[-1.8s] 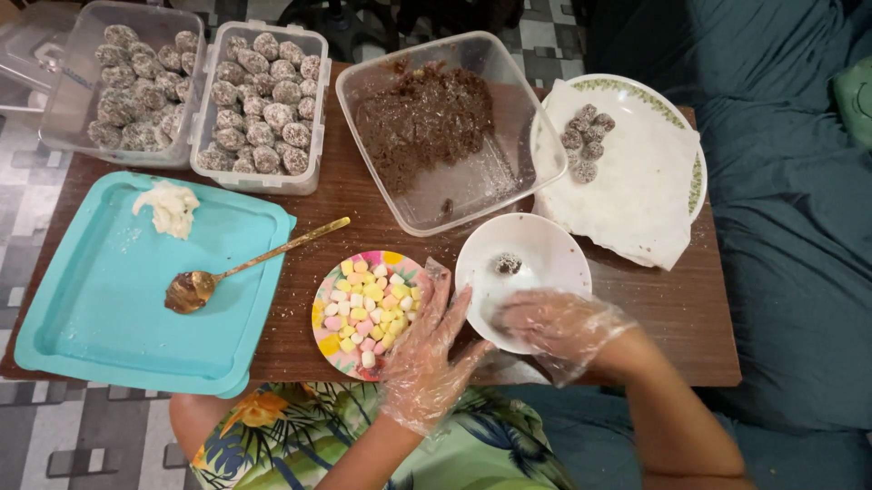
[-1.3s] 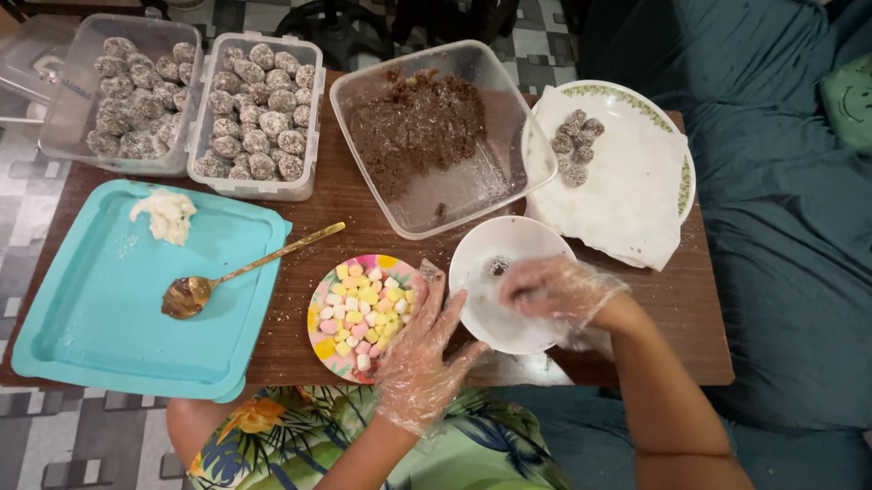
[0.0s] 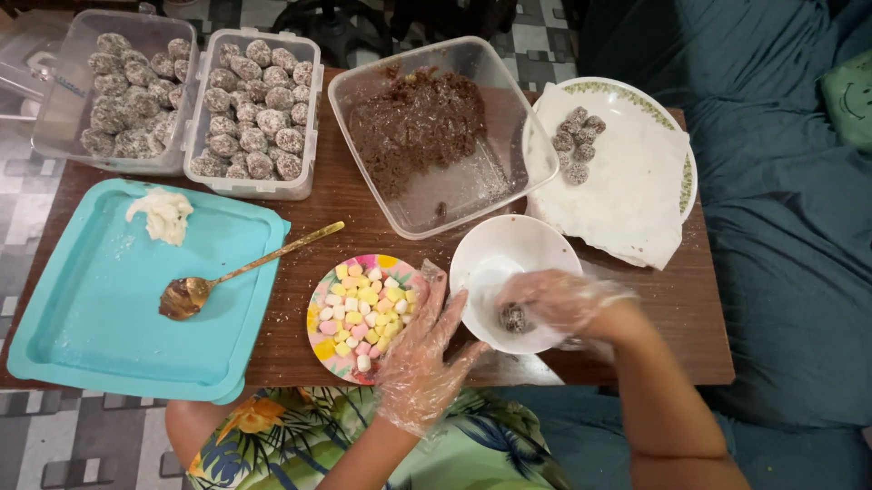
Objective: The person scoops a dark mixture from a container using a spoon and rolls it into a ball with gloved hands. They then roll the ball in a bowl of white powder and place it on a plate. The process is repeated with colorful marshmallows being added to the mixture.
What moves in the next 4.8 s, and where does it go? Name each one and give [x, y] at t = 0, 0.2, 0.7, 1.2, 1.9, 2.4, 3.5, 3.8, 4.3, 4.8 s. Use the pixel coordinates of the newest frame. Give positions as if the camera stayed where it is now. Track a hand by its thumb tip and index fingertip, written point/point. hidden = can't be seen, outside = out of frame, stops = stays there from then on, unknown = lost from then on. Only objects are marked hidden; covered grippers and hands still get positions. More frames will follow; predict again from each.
powder-coated chocolate ball: [514, 317] [513, 315] [495, 320] [482, 300] [483, 281] [483, 300] [515, 311] [517, 315] [516, 298] [494, 317]
right hand: [528, 293]/[511, 295] [519, 327]/[497, 298] [505, 328]/[485, 316] [515, 318]/[499, 307] [505, 297]/[491, 293] [556, 294]/[482, 276] [519, 279]/[508, 254] [530, 291]/[528, 276] [506, 316]/[501, 298] [508, 325]/[488, 304]

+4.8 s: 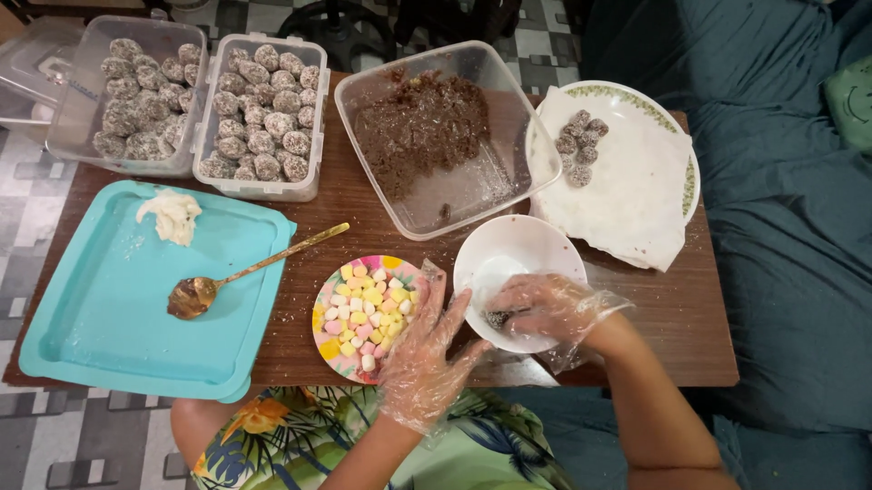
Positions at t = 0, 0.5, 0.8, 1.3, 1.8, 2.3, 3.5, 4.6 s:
powder-coated chocolate ball: [497, 317] [499, 312] [499, 320] [495, 267] [495, 267] [507, 301] [484, 281] [496, 262]
right hand: [511, 326]/[491, 304] [526, 321]/[509, 303] [513, 328]/[485, 307] [509, 312]/[488, 298] [519, 278]/[523, 267] [533, 291]/[521, 272] [534, 272]/[520, 245] [525, 318]/[509, 321]

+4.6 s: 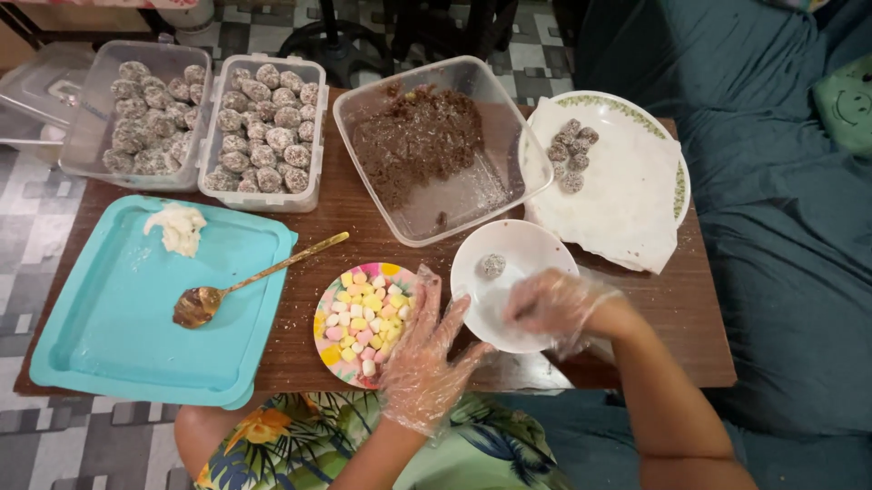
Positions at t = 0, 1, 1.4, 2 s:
powder-coated chocolate ball: [490, 267] [503, 304] [509, 320] [498, 316]
right hand: [520, 321]/[504, 324] [498, 309]/[489, 297] [506, 285]/[508, 278] [514, 329]/[493, 305]

